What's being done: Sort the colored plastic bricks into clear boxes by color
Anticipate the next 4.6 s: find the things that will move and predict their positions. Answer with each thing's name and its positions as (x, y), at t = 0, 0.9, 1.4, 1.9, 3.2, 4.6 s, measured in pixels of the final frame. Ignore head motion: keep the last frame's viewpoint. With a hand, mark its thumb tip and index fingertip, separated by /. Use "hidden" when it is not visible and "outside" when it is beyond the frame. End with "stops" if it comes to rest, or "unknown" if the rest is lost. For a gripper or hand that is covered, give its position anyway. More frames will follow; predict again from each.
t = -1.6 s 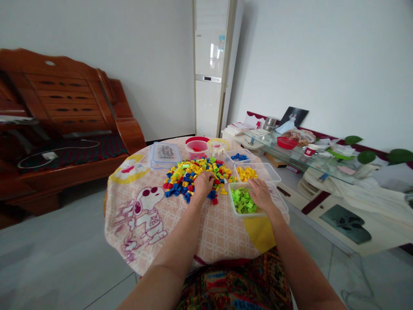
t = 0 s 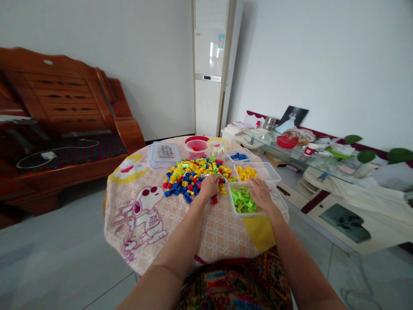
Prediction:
left hand: (216, 179)/(222, 176) (215, 185)/(217, 184) (232, 184)/(234, 183) (220, 181)/(224, 177) (231, 184)/(231, 184) (231, 183)/(233, 181)

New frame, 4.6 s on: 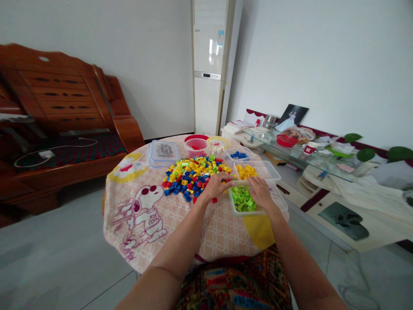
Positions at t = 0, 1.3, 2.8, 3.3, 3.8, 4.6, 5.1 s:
left hand: (230, 181)/(232, 180) (214, 180)/(215, 181) (205, 192)/(206, 176) (207, 175)/(211, 166) (210, 179)/(214, 175) (204, 185)/(208, 183) (227, 177)/(230, 173)

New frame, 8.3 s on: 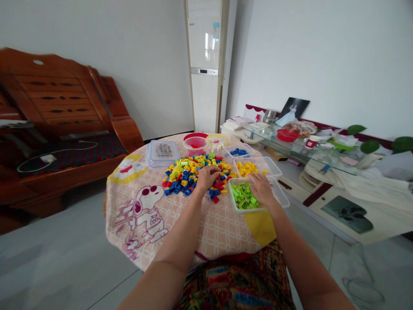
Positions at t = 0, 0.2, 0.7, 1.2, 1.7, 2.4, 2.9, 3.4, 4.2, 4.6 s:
left hand: (219, 173)/(222, 172) (223, 183)/(226, 183) (222, 184)/(224, 185) (229, 171)/(230, 170) (218, 177)/(220, 176) (212, 187)/(212, 187) (212, 186)/(213, 184) (215, 175)/(217, 178) (225, 183)/(227, 183) (224, 184)/(226, 186)

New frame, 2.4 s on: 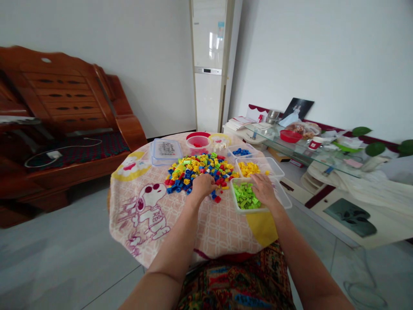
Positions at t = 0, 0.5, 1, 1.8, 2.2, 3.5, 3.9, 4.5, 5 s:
left hand: (214, 187)/(213, 186) (214, 186)/(215, 183) (217, 174)/(219, 177) (227, 182)/(229, 183) (225, 184)/(228, 186) (197, 166)/(201, 162) (200, 169)/(204, 166) (189, 195)/(178, 176) (203, 174)/(202, 158)

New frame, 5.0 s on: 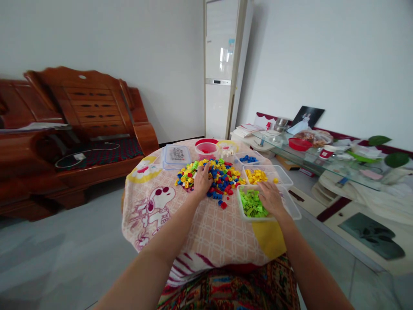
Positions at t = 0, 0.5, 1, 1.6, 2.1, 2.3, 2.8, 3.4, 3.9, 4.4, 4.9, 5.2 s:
long lime green brick: hidden hidden hidden hidden hidden hidden (193, 177) (196, 176) (198, 181) (232, 180) hidden hidden
left hand: (210, 179)/(210, 164) (220, 163)/(223, 149) (219, 205)/(229, 202) (218, 165)/(226, 165) (202, 167)/(203, 162) (203, 176)/(208, 170) (191, 179)/(192, 172) (198, 175)/(201, 168) (201, 183)/(201, 178) (234, 183)/(236, 177) (207, 176)/(207, 172) (207, 175)/(207, 171)

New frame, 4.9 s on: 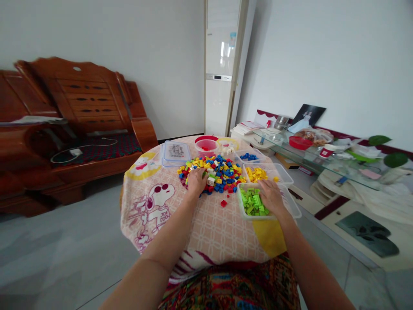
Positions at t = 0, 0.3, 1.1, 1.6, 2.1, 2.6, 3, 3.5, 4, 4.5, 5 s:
lime green brick: hidden hidden hidden (212, 180) (213, 177) (255, 197) hidden hidden hidden hidden hidden
small lime green brick: hidden hidden hidden hidden hidden hidden hidden (191, 176) (192, 174) (243, 193) hidden
left hand: (207, 174)/(207, 169) (207, 173)/(207, 169) (230, 182)/(233, 175) (216, 181)/(215, 177) (218, 178)/(218, 175) (250, 201)/(257, 193) (200, 173)/(201, 167) (190, 179)/(194, 173) (193, 176)/(196, 171) (240, 192)/(248, 188) (201, 176)/(204, 171)

